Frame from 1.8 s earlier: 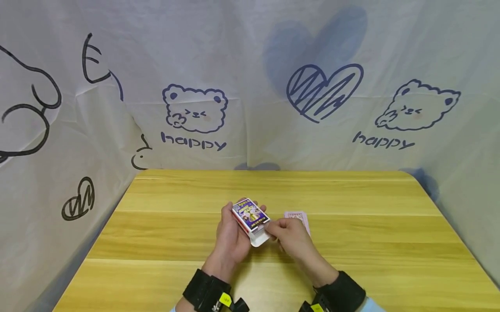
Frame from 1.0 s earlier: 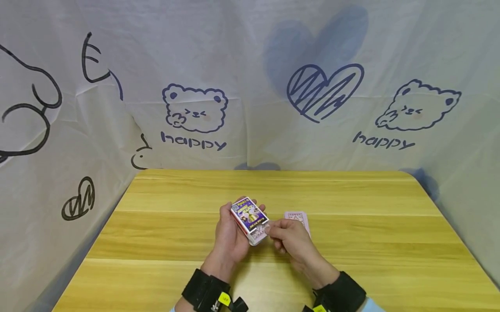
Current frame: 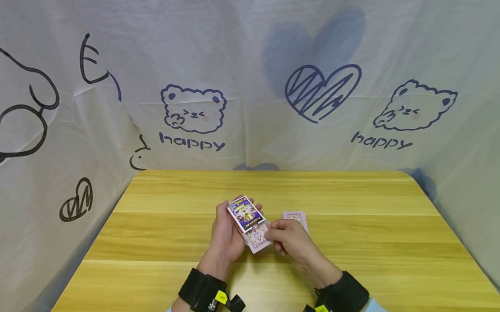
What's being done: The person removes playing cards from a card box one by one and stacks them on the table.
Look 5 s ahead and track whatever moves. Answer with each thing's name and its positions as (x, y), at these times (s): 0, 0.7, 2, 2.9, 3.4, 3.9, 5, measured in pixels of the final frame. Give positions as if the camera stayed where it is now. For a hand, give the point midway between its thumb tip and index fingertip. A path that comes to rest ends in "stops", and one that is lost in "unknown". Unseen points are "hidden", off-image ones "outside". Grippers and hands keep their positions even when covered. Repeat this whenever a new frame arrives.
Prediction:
purple and white card box: (246, 216) (245, 216) (231, 213) (233, 212) (234, 212) (234, 212) (246, 219)
pink-backed playing card: (257, 237) (259, 240) (298, 220) (295, 225) (295, 226) (295, 226) (290, 228)
left hand: (235, 196) (235, 197) (218, 200) (220, 199) (221, 198) (221, 198) (231, 201)
right hand: (262, 229) (264, 234) (303, 216) (301, 225) (302, 226) (302, 226) (280, 218)

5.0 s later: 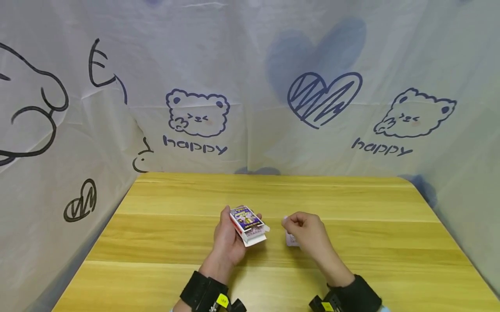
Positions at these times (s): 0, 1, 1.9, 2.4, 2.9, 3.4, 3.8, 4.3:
purple and white card box: (247, 222) (250, 223) (248, 222) (237, 217) (229, 214) stops
pink-backed playing card: hidden (258, 238) (258, 244) (264, 246) (288, 219) (297, 223) (296, 227) (297, 229)
left hand: (233, 204) (240, 204) (238, 202) (226, 198) (217, 196) stops
right hand: (281, 221) (264, 233) (263, 236) (271, 238) (292, 217) (301, 221) (301, 226) (302, 229)

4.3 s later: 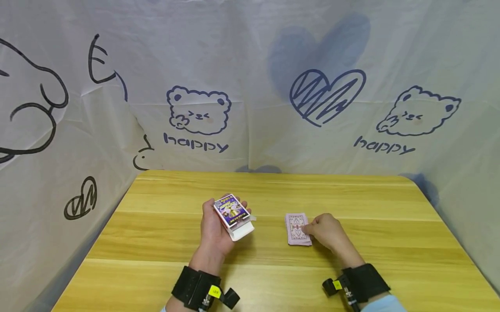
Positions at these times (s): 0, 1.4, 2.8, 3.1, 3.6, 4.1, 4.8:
purple and white card box: (232, 213) (248, 220) (252, 221) (249, 220) (246, 217) (245, 218) (233, 215)
pink-backed playing card: hidden hidden (260, 238) (257, 237) (257, 237) (259, 245) (288, 222)
left hand: (221, 195) (236, 200) (242, 201) (238, 200) (236, 198) (237, 199) (222, 196)
right hand: (303, 228) (268, 227) (265, 232) (264, 234) (264, 233) (265, 238) (294, 221)

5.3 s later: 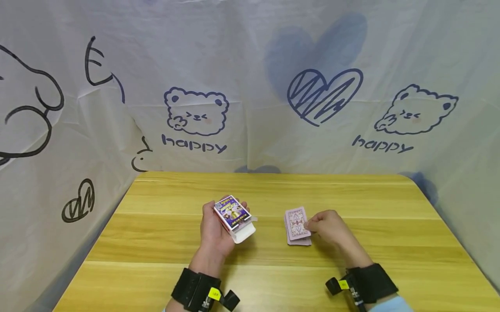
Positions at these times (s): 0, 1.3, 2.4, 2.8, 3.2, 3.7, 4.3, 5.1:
purple and white card box: (232, 215) (232, 215) (244, 221) (245, 221) (246, 222) (246, 221) (242, 219) (241, 218)
left hand: (222, 196) (222, 196) (232, 200) (234, 200) (237, 201) (236, 200) (233, 199) (232, 198)
right hand: (303, 223) (304, 227) (259, 231) (259, 231) (260, 232) (257, 232) (257, 235) (257, 238)

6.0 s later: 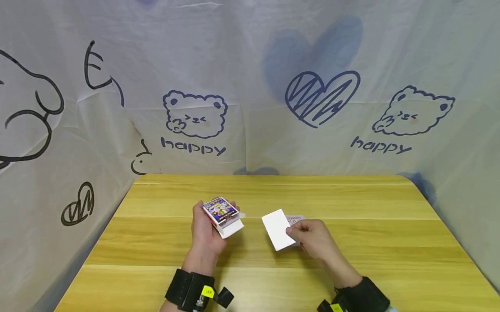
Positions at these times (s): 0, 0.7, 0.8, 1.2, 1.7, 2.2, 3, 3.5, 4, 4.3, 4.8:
purple and white card box: (221, 213) (224, 215) (225, 215) (225, 216) (225, 215) (224, 215) (237, 219) (244, 222) (251, 223) (247, 222) (245, 221)
pink-backed playing card: (279, 230) (298, 225) (298, 226) (296, 229) (295, 229) stops
left hand: (210, 198) (217, 196) (217, 196) (218, 196) (218, 196) (217, 196) (227, 199) (234, 202) (241, 202) (238, 202) (236, 201)
right hand: (285, 230) (300, 226) (300, 227) (301, 230) (302, 231) (301, 233) (282, 227) (259, 236) stops

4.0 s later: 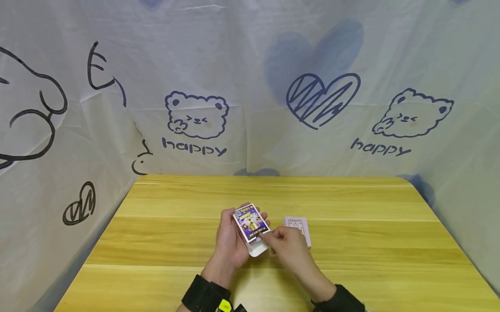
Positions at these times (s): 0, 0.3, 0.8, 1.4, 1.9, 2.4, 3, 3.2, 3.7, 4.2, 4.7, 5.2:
purple and white card box: (252, 224) (248, 223) (246, 222) (238, 219) (235, 218) (236, 218) (236, 218) (236, 218) (236, 218) (243, 221) (248, 224) (247, 223)
pink-backed playing card: (259, 240) (256, 241) (257, 244) (271, 247) (304, 222) (297, 228) (297, 230) (297, 231) (297, 231) (298, 224) stops
left hand: (242, 203) (239, 203) (237, 201) (228, 201) (223, 200) (225, 200) (225, 200) (225, 200) (226, 200) (232, 203) (238, 204) (237, 203)
right hand: (262, 237) (261, 236) (261, 236) (274, 235) (306, 217) (302, 225) (303, 228) (303, 228) (302, 225) (268, 230) (261, 234) (261, 234)

